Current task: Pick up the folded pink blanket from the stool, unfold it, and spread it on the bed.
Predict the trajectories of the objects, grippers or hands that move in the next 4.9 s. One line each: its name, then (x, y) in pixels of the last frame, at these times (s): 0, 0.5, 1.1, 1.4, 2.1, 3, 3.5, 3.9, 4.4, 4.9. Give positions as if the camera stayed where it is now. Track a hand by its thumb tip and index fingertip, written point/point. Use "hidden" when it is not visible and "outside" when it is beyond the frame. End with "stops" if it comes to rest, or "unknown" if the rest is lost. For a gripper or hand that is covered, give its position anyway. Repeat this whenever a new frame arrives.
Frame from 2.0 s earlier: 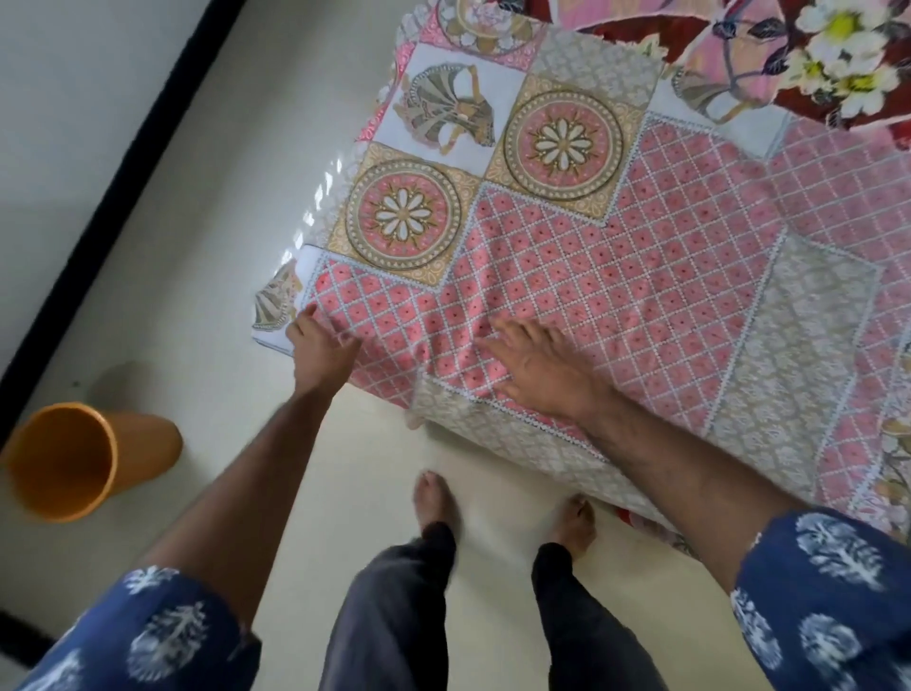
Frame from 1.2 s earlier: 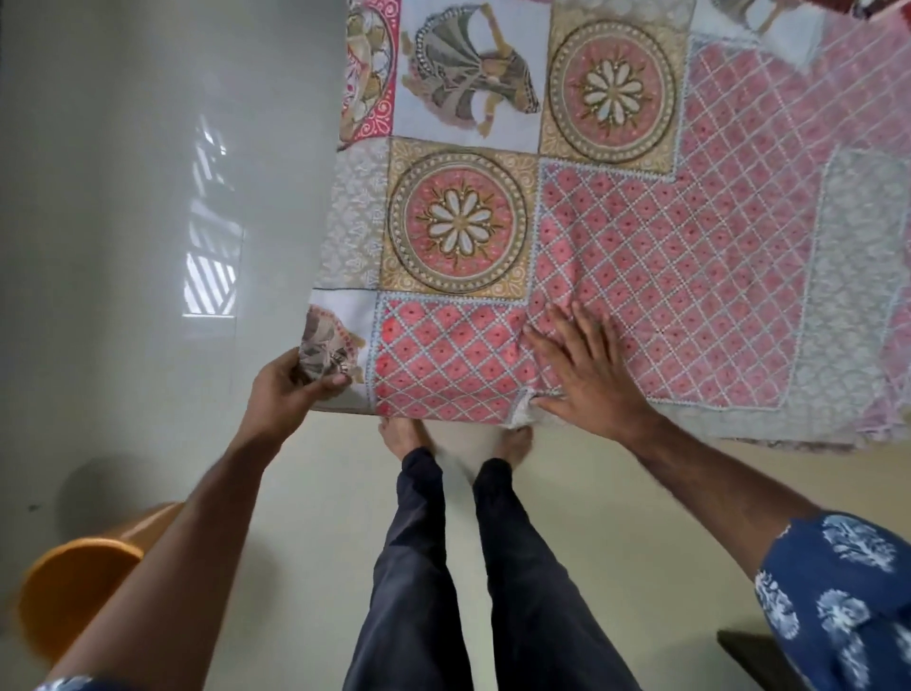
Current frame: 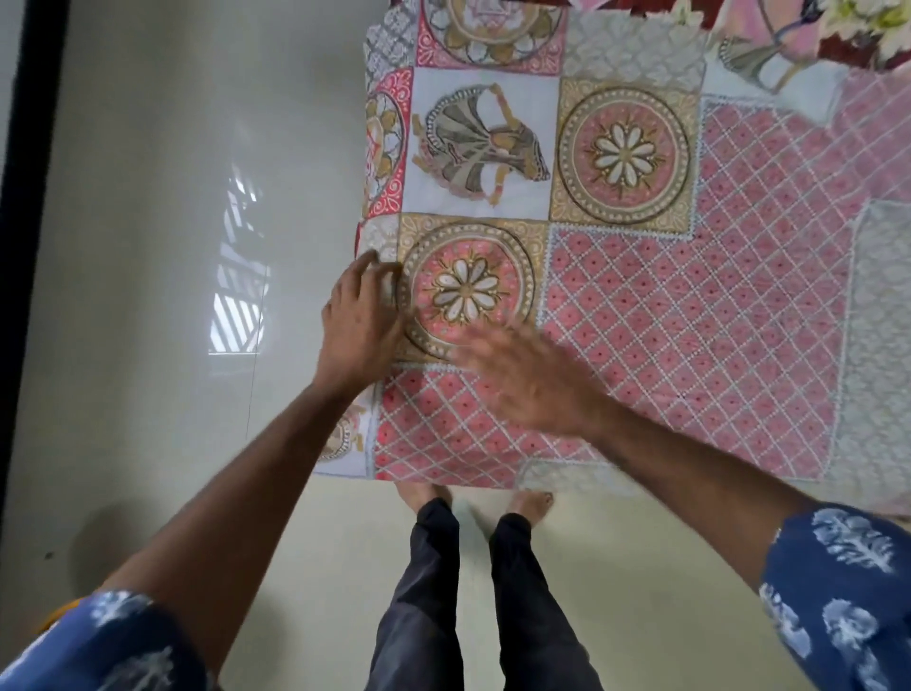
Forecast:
pink patchwork blanket: (676, 278) (660, 273) (679, 276) (695, 293) (746, 291) (847, 284) (806, 276) (846, 272) outside (862, 254)
left hand: (411, 299)/(389, 263) (358, 206)/(337, 218) (431, 246)/(416, 207) (563, 366)/(580, 324) (798, 407)/(805, 365) (904, 301)/(887, 254) outside/(893, 247) outside/(884, 248) outside outside
right hand: (482, 382)/(460, 329) (453, 263)/(494, 210) (627, 345)/(651, 303) (571, 493)/(559, 427) (909, 420)/outside outside outside outside outside outside

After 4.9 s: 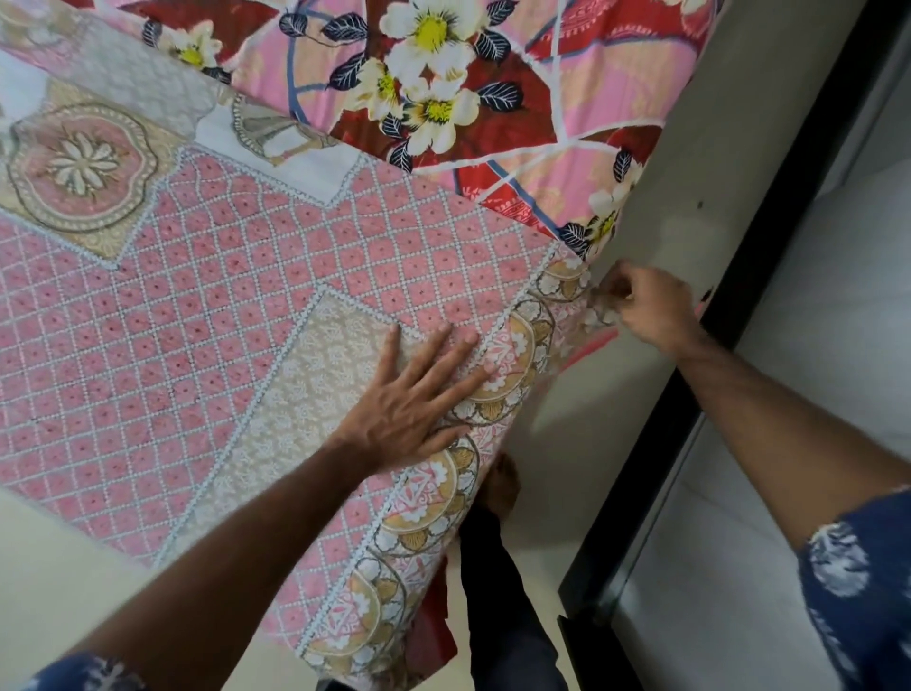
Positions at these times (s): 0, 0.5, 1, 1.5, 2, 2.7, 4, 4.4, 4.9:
pink patchwork blanket: (192, 342) (199, 338) (170, 336) (155, 330) (155, 325) (136, 303) outside (82, 296) (41, 275)
left hand: (469, 425)/(484, 362) (407, 256)/(387, 189) (374, 277)/(347, 215) (352, 272)/(322, 204) (262, 254)/(237, 184) (183, 242)/(176, 178) outside outside (45, 35)/(88, 3)
right hand: (594, 301)/(605, 297) (416, 389)/(396, 332) (395, 183)/(418, 165) (372, 131)/(372, 114) (304, 63)/(297, 37) (254, 204)/(301, 158) outside outside (95, 180)/(154, 193)

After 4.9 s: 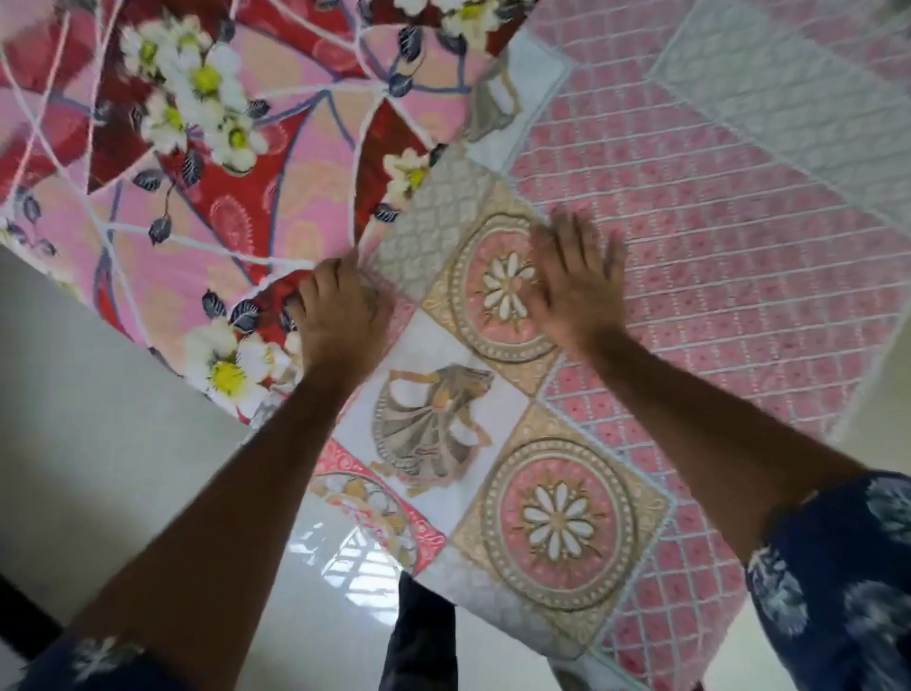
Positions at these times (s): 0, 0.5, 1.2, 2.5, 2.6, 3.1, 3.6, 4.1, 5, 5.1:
pink patchwork blanket: (641, 306) (638, 304) (620, 290) (600, 313) (593, 319) (566, 341) (562, 350) (548, 357) (608, 303) (608, 303)
left hand: (384, 297)/(351, 265) (321, 308)/(305, 324) (266, 425)/(243, 426) (346, 388)/(363, 335) (357, 388)/(369, 331) (414, 510)/(458, 465) (385, 554)/(465, 530) (512, 618)/(596, 578) (513, 629)/(588, 577) (548, 618)/(589, 564)
right hand: (525, 282)/(543, 228) (496, 192)/(516, 140) (334, 308)/(352, 247) (408, 462)/(432, 392) (357, 537)/(363, 463) (564, 507)/(577, 463) (494, 678)/(491, 608) (591, 682)/(658, 620) outside (737, 684)/(767, 656)

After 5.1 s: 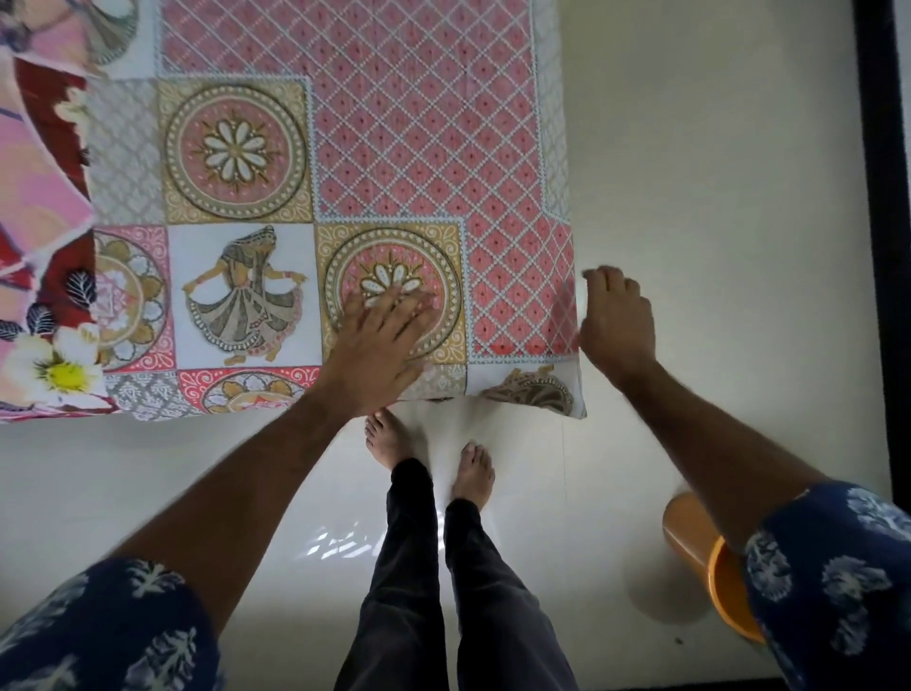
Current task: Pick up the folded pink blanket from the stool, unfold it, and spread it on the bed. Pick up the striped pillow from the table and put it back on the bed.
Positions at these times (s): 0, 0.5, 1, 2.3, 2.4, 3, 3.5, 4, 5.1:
left hand: (426, 358)/(430, 304) (386, 353)/(380, 295) (171, 236)/(158, 180) unknown
right hand: (582, 312)/(591, 280) (430, 345)/(425, 283) (283, 183)/(240, 88) unknown

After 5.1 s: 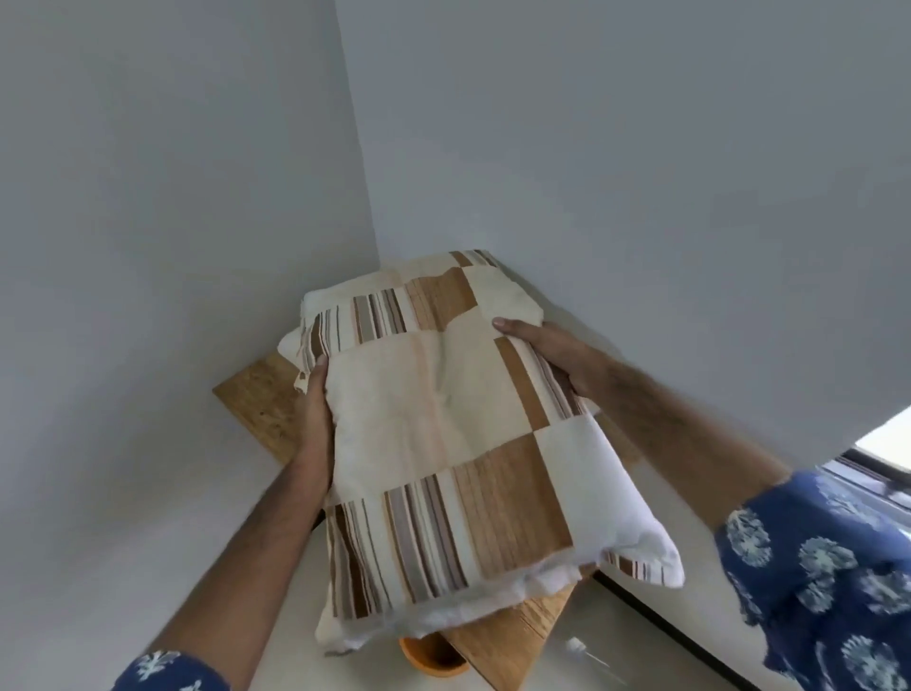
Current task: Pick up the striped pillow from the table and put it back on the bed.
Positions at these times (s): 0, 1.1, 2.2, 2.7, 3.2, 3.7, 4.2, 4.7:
left hand: (332, 355)/(348, 365) outside unknown

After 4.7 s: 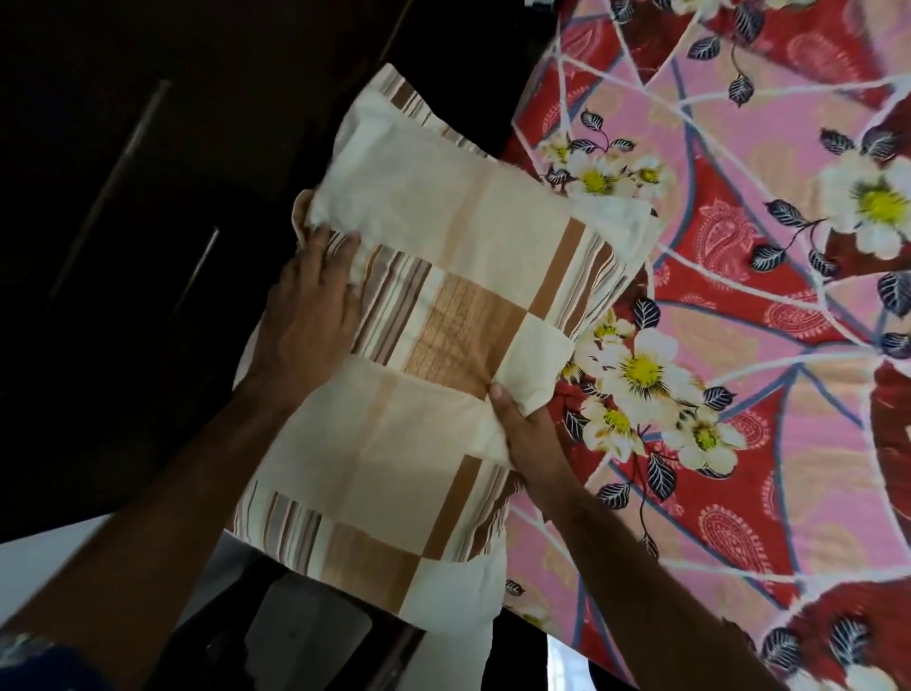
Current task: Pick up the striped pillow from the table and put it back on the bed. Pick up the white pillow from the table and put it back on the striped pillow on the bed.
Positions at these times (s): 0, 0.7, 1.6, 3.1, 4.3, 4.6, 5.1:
beige and brown striped pillow: (420, 370) (390, 376) (415, 450) hidden hidden hidden hidden
left hand: (356, 292)/(351, 241) (505, 448)/(487, 361) outside/(739, 544) unknown
right hand: (491, 393)/(493, 377) (504, 302)/(529, 238) outside unknown

